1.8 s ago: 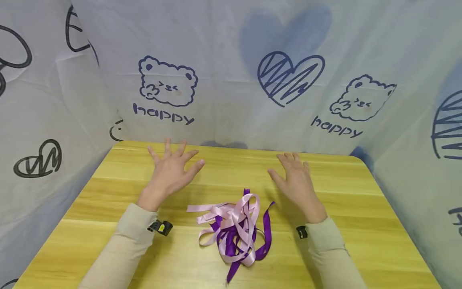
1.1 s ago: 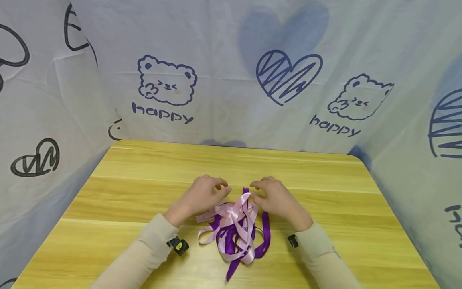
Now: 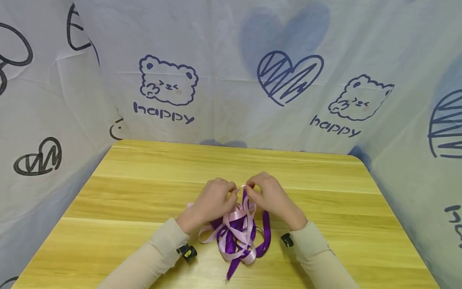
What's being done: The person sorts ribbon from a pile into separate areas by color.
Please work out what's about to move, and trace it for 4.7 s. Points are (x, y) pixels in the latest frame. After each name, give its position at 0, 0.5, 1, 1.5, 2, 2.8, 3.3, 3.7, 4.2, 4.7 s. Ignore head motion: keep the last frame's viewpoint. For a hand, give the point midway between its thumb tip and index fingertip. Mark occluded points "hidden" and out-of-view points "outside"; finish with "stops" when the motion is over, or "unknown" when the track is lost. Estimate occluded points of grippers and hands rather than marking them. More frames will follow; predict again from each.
pink satin ribbon: (242, 188) (240, 180) (234, 172) (231, 167) (233, 160) (234, 154) (234, 155) (235, 159) stops
left hand: (235, 191) (223, 180) (208, 174) (193, 167) (184, 158) (178, 153) (175, 154) (176, 156) stops
right hand: (244, 187) (253, 177) (260, 171) (268, 165) (277, 161) (285, 156) (289, 157) (288, 160) (286, 163) (287, 166)

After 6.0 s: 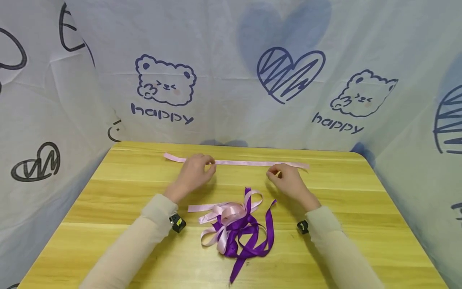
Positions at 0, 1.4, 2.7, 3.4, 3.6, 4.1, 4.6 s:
pink satin ribbon: (253, 193) (243, 193) (239, 175) (237, 171) (236, 169) (237, 161) (237, 159)
left hand: (214, 164) (238, 195) (218, 176) (209, 169) (205, 167) (196, 162) (183, 157)
right hand: (263, 173) (244, 188) (254, 177) (261, 177) (263, 173) (275, 164) (287, 160)

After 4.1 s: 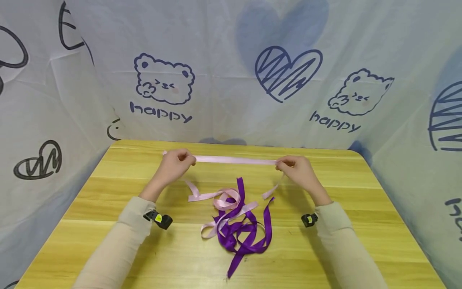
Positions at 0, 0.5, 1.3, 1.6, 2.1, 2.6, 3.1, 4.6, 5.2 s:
left hand: (194, 160) (181, 155) (173, 157) (172, 156) (166, 157) (166, 158) (167, 158) (208, 172) (222, 191)
right hand: (273, 163) (285, 158) (299, 161) (301, 162) (307, 165) (307, 168) (305, 168) (267, 168) (228, 191)

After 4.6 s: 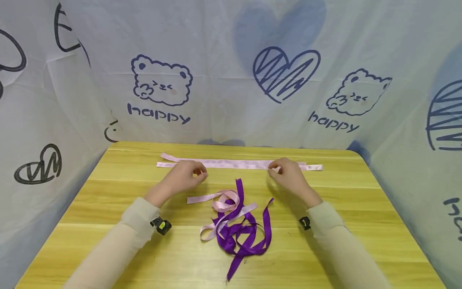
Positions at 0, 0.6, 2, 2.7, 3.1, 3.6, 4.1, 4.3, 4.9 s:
pink satin ribbon: (227, 200) (226, 199) (231, 179) (233, 164) (233, 162) (235, 160) (236, 164) (236, 166) (237, 169)
left hand: (207, 173) (220, 193) (222, 178) (208, 163) (200, 160) (189, 158) (187, 162) (188, 163) (188, 167)
right hand: (266, 169) (227, 192) (236, 180) (255, 167) (264, 164) (277, 163) (282, 166) (282, 167) (282, 171)

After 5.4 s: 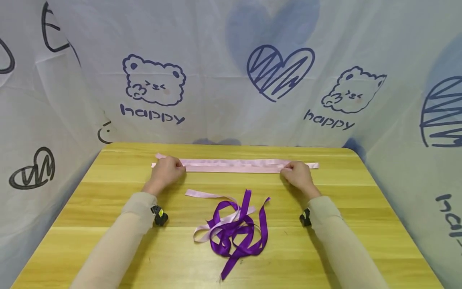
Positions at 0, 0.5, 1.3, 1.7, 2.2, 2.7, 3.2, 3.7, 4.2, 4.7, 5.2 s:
pink satin ribbon: (222, 222) (222, 222) (222, 222) (222, 222) (222, 222) (222, 222) (222, 220) (231, 201) (234, 185) (234, 177) (234, 172)
left hand: (183, 169) (184, 170) (179, 164) (204, 172) (223, 188) (226, 199) (226, 196) (226, 189) (216, 182) (199, 173) (187, 170)
right hand: (280, 171) (280, 170) (291, 162) (262, 169) (235, 187) (229, 201) (232, 202) (229, 193) (238, 187) (250, 181) (262, 175)

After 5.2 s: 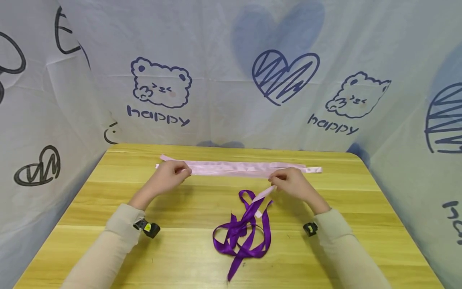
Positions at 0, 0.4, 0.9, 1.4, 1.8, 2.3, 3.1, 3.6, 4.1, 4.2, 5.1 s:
bunch of purple ribbons: (244, 231) (244, 231) (244, 231) (244, 231) (244, 231) (244, 231) (244, 231) (244, 231) (246, 233) (244, 234) (236, 250)
left hand: (191, 172) (183, 171) (176, 170) (171, 171) (171, 172) (171, 175) (170, 174) (172, 162) (215, 183) (219, 186) (244, 219)
right hand: (266, 178) (273, 176) (283, 174) (294, 175) (300, 178) (299, 180) (301, 179) (300, 170) (260, 191) (258, 193) (245, 220)

